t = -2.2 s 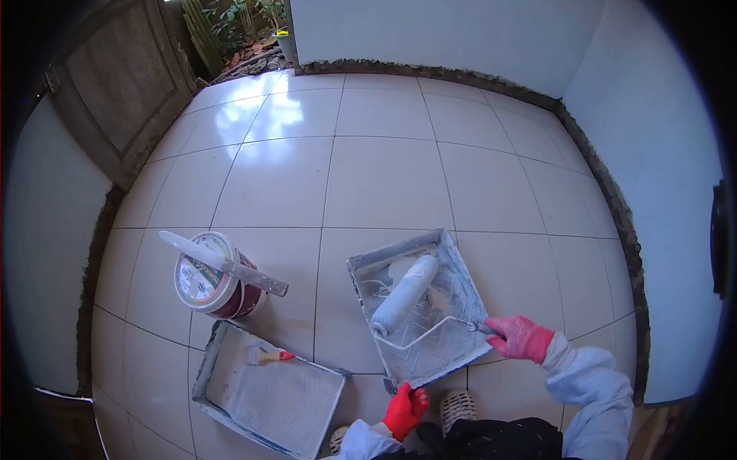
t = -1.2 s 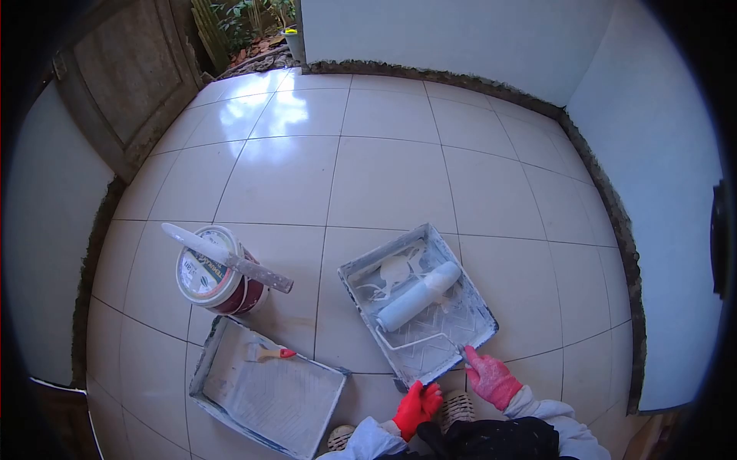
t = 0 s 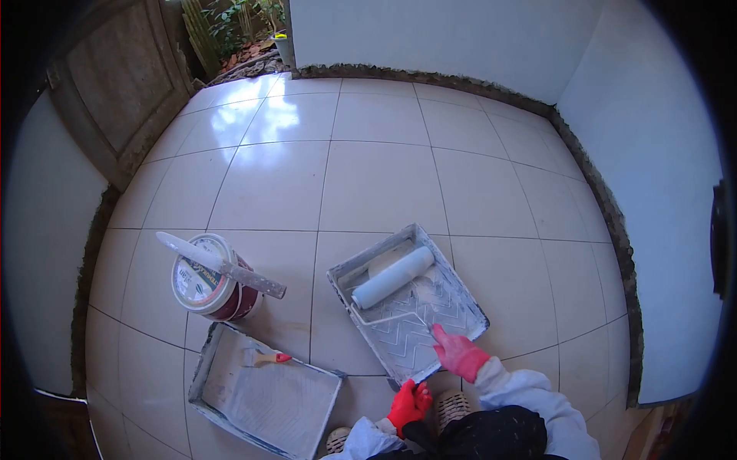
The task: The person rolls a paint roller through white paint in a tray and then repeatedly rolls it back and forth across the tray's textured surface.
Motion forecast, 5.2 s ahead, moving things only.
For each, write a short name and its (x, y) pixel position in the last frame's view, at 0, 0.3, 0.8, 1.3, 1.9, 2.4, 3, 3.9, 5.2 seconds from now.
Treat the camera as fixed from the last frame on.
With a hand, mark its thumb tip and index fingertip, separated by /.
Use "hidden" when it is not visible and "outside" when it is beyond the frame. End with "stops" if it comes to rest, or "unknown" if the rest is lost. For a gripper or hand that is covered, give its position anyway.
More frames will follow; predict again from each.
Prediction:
white paint roller: (394, 277) (380, 257) (408, 284) (393, 268) (367, 262) (372, 271) (393, 300) (389, 293) (382, 284)
gray paint tray with zigzag ridges: (408, 305) (405, 301) (404, 299) (403, 300) (396, 300) stops
right hand: (436, 346)/(438, 329) (417, 320)/(418, 304) (463, 359)/(462, 342) (457, 325)/(440, 323) (421, 330)/(417, 310) (427, 336)/(426, 316) (455, 370)/(454, 345) (450, 361)/(449, 338) (441, 352)/(440, 329)

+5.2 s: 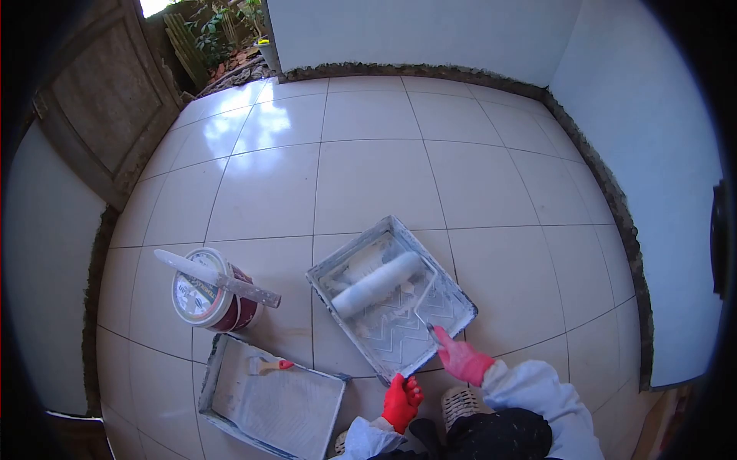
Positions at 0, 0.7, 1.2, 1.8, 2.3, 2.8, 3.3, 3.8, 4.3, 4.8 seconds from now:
white paint roller: (378, 285) (368, 274) (364, 267) (387, 293) (368, 273) (370, 273) (371, 275) (380, 286) (372, 275) (400, 308)
right hand: (443, 351)/(440, 327) (428, 339)/(427, 316) (422, 326)/(421, 303) (452, 360)/(450, 336) (428, 336)/(427, 313) (430, 335)/(430, 312) (431, 336)/(430, 314) (442, 350)/(442, 329) (435, 340)/(435, 319) (464, 375)/(465, 355)

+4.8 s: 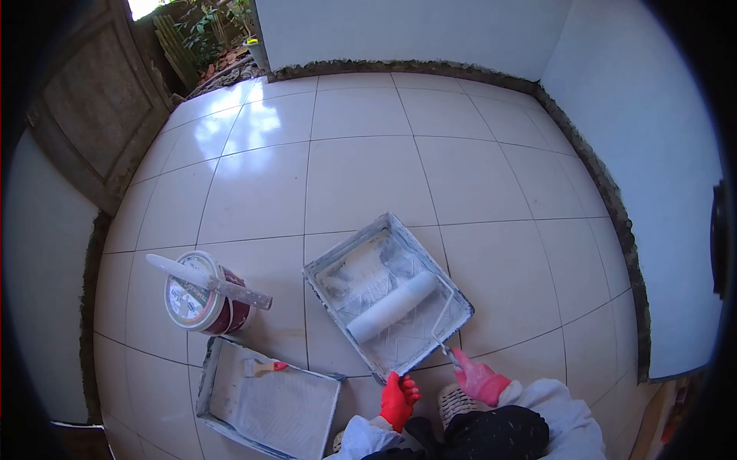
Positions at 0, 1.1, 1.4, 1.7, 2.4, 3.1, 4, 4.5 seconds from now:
white paint roller: (393, 306) (370, 276) (375, 283) (360, 265) (386, 261) (402, 282) (369, 281) (393, 288)
left hand: (392, 374)/(407, 378) (392, 374)/(407, 378) (392, 373)/(407, 378) (391, 373)/(407, 377) (385, 372)/(400, 376) (364, 365)/(378, 376) stops
right hand: (459, 372)/(459, 352) (430, 342)/(432, 325) (436, 345)/(437, 326) (419, 326)/(421, 313) (481, 332)/(485, 318) (489, 291)/(496, 281) (435, 253)/(449, 238) (454, 256)/(469, 239)

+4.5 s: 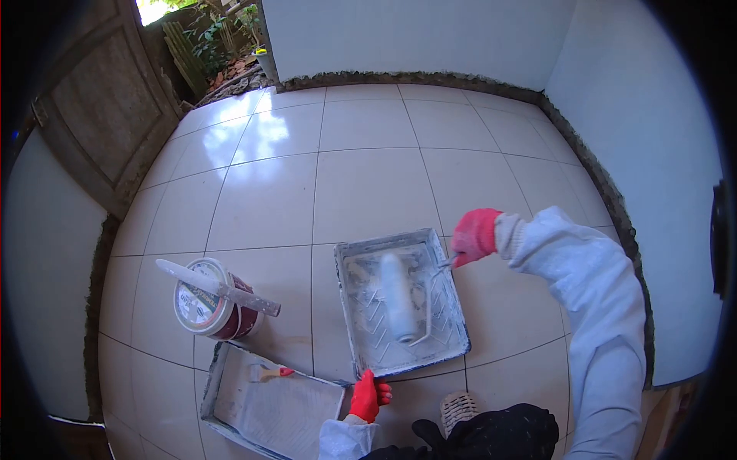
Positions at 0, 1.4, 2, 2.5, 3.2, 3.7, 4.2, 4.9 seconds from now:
white paint roller: (398, 298) (373, 300) (391, 303) (417, 292) (399, 289) (381, 265) (374, 246) (386, 278)
left hand: (368, 372)/(384, 381) (368, 372)/(384, 381) (366, 371)/(385, 382) (366, 371)/(385, 381) (389, 370)/(406, 373) stops
right hand: (457, 267)/(472, 250) (441, 278)/(457, 264) (462, 289)/(481, 276) (488, 287)/(503, 277) (471, 346)/(479, 338) (430, 327)/(427, 307) (428, 318)/(427, 293) (445, 341)/(431, 338)

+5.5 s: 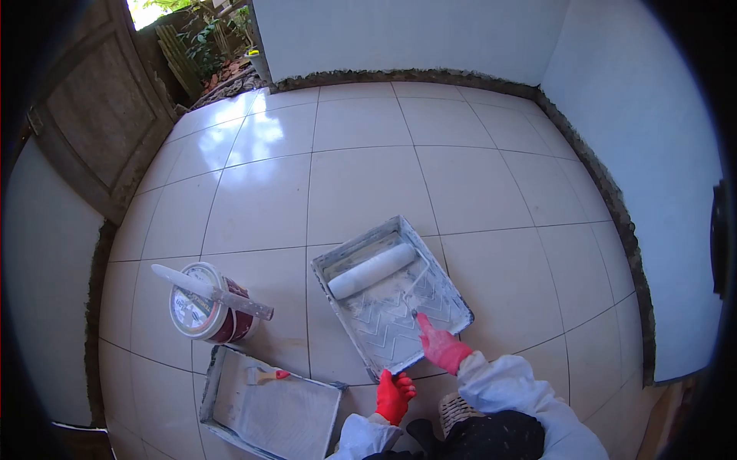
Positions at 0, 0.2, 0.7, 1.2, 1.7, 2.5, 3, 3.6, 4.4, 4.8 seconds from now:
white paint roller: (373, 271) (367, 261) (368, 264) (364, 258) (391, 302) (366, 264) (374, 252) (396, 296) (397, 309) (390, 298)
right hand: (424, 338)/(424, 314) (419, 324)/(419, 302) (419, 328)/(420, 306) (412, 319)/(413, 296) (448, 366)/(450, 341) (418, 323)/(419, 301) (423, 324)/(423, 298) (458, 370)/(454, 344) (464, 384)/(460, 358) (457, 374)/(454, 346)

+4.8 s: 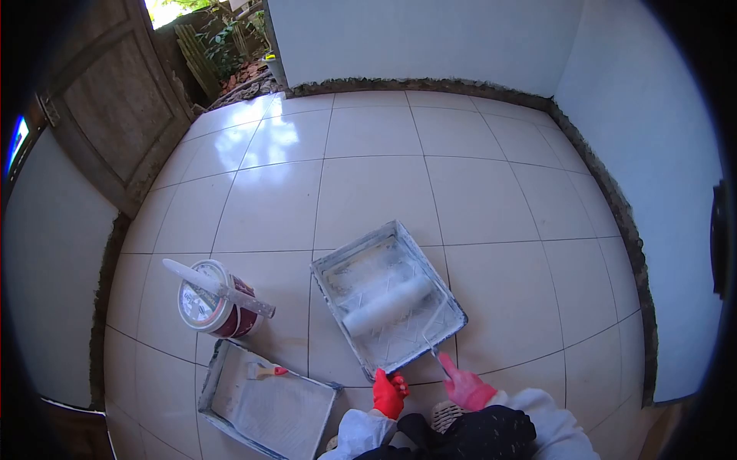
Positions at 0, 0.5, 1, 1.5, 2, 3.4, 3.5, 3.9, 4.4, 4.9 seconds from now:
white paint roller: (388, 305) (380, 290) (377, 285) (367, 271) (370, 275) (394, 316) (382, 297) (397, 320) (378, 294) (362, 268)
right hand: (448, 382)/(447, 355) (437, 366)/(436, 340) (433, 360)/(432, 333) (421, 340)/(420, 314) (420, 349)/(420, 321) (457, 389)/(455, 362) (443, 370)/(441, 342) (459, 393)/(458, 367) (438, 367)/(438, 339) (414, 332)/(414, 305)

